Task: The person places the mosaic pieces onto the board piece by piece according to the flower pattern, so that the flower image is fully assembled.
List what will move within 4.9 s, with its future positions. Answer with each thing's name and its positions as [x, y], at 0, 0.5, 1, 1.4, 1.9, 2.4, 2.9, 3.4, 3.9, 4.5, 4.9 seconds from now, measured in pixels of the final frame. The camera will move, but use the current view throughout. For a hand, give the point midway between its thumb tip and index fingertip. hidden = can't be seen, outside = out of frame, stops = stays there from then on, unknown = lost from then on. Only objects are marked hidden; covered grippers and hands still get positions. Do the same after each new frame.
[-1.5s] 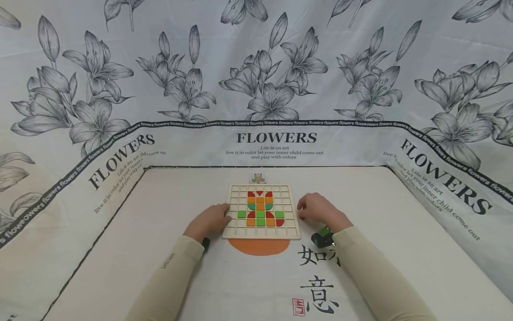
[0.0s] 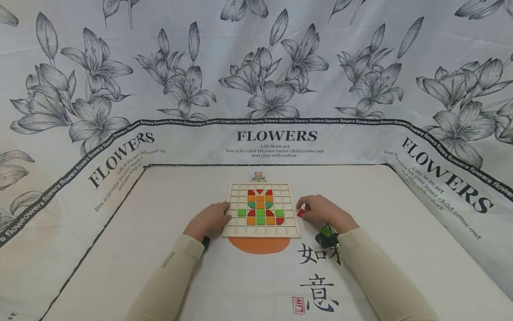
red quarter-circle mosaic piece: [301, 212] [289, 206] [271, 206] [252, 211] [244, 216] [241, 220] stops
right hand: [308, 213] [296, 208] [278, 207] [261, 209] [250, 212] [245, 217] [246, 219] [256, 215] [257, 213] stops

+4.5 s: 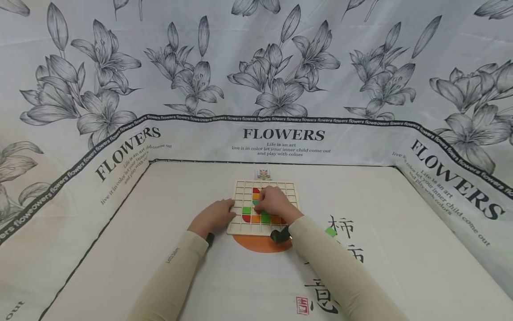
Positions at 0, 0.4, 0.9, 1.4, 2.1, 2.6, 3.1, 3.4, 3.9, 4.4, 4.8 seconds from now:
green square mosaic piece: [331, 232] [331, 232] [331, 232] hidden hidden hidden hidden hidden [331, 233] [328, 230] [293, 222]
right hand: [265, 207] [264, 208] [266, 210] [272, 208] [279, 210] [280, 211] [288, 207] [310, 212] [340, 235] [334, 230] [299, 224]

